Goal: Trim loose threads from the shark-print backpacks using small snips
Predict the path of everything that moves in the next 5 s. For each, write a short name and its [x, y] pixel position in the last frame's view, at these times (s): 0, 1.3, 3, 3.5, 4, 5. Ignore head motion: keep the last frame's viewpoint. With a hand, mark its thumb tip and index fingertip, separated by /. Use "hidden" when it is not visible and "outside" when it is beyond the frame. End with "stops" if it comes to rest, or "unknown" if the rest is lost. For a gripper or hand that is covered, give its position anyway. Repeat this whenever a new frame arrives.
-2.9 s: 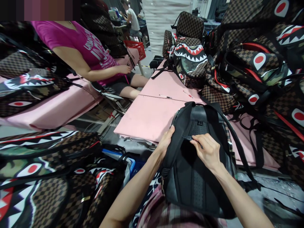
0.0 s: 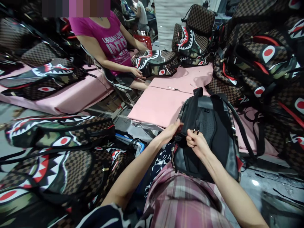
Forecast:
shark-print backpack with black padded back: [207, 137] [213, 142] [202, 140] [197, 141] [214, 147] [204, 141]
small metal thread snips: [196, 130] [198, 142] [263, 173] outside outside [235, 206]
left hand: [181, 119]/[187, 123] [186, 135]/[183, 147] unknown
right hand: [188, 130]/[191, 136] [199, 142]/[199, 140] [252, 169]/[246, 167] outside [288, 213]/[275, 202] [229, 203]/[223, 201]

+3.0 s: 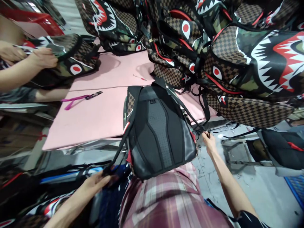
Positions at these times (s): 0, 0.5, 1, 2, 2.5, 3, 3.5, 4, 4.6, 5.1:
shark-print backpack with black padded back: [159, 130] [155, 133] [162, 134] [159, 131] [165, 127] [167, 127] [165, 127] [169, 127] [173, 126] [171, 127]
small metal thread snips: [209, 134] [238, 163] [232, 159] [195, 171] [160, 183] [157, 185] [159, 181] [167, 180] [175, 175] [176, 172]
right hand: [201, 134]/[199, 134] [232, 167]/[237, 169] [223, 155]/[216, 151] [190, 172]/[187, 173] [158, 177]/[161, 173] [159, 175]/[156, 173] [160, 173]/[159, 171] [168, 173]/[166, 171] [177, 169]/[175, 168] [182, 165]/[180, 167]

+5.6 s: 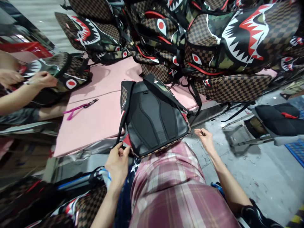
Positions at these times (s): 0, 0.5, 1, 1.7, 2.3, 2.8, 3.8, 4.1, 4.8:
shark-print backpack with black padded back: [153, 117] [153, 114] [153, 114] [153, 115] [155, 120] [148, 119] [137, 118] stops
small metal thread snips: [201, 133] [184, 141] [182, 135] [189, 137] [194, 126] [189, 122] [126, 125] [126, 124] [142, 106]
left hand: [130, 145]/[126, 143] [157, 147]/[157, 141] [155, 142]/[155, 142] [143, 145]/[146, 142] [146, 148]/[149, 139] [125, 139]/[131, 135] [117, 127]/[118, 130] [113, 128]/[114, 131] [117, 115]/[121, 122]
right hand: [196, 132]/[194, 132] [181, 137]/[178, 135] [184, 131]/[180, 132] [192, 133]/[189, 134] [187, 125]/[188, 127] [184, 124]/[185, 125] [125, 124]/[125, 123] [125, 124]/[127, 125] [140, 109]/[141, 108]

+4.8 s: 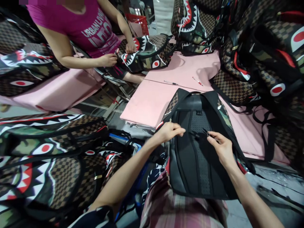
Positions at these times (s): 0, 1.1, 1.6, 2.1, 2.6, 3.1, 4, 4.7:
shark-print backpack with black padded back: [200, 146] [214, 145] [212, 141] [208, 144] [204, 147] [205, 145] [208, 142] [209, 149]
small metal thread snips: [210, 134] [263, 118] [256, 122] [255, 121] [252, 123] [252, 123] [218, 115] [221, 142]
right hand: [207, 138]/[207, 134] [266, 117]/[259, 117] [260, 117]/[253, 118] [254, 119]/[252, 118] [252, 119]/[252, 120] [253, 120]/[250, 119] [219, 114]/[214, 114] [223, 136]/[220, 139]

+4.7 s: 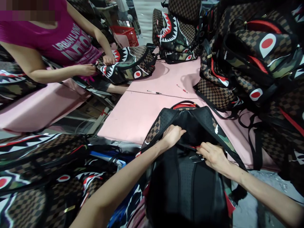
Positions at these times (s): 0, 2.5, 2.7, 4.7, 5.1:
shark-print backpack with black padded back: [188, 167] [181, 159] [188, 164] [191, 177] [195, 178]
small metal thread snips: [199, 158] hidden [224, 169] [214, 180] [223, 183]
left hand: [186, 131]/[181, 134] [173, 176]/[180, 173] [174, 193]/[181, 186] [190, 185]/[190, 186] [186, 179]/[187, 187]

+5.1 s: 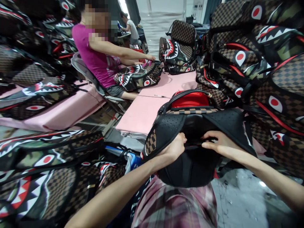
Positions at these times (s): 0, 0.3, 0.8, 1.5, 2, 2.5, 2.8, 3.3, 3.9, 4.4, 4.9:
shark-print backpack with black padded back: [191, 139] [191, 138] [189, 137] [193, 138] [191, 135] [191, 135] [190, 136] [183, 136] [181, 136] [180, 134] [185, 132]
small metal thread snips: [209, 140] hidden hidden hidden hidden hidden hidden hidden hidden [202, 135] [207, 140]
left hand: [185, 140]/[186, 145] [181, 135]/[182, 142] [187, 140]/[190, 140] [190, 139]/[191, 144] [184, 134]/[183, 139] [184, 142]/[184, 147] [181, 141]/[181, 146] [175, 140]/[177, 143] [174, 139]/[174, 143] [174, 162]/[170, 170] [178, 142]/[180, 142]
right hand: [202, 144]/[201, 141] [199, 142]/[201, 144] [198, 136]/[199, 134] [203, 139]/[204, 137] [202, 138]/[203, 136] [201, 141]/[202, 139] [198, 142]/[199, 141] [188, 140]/[190, 142] [186, 141]/[188, 142] [199, 138]/[199, 132] [209, 139]/[202, 138]

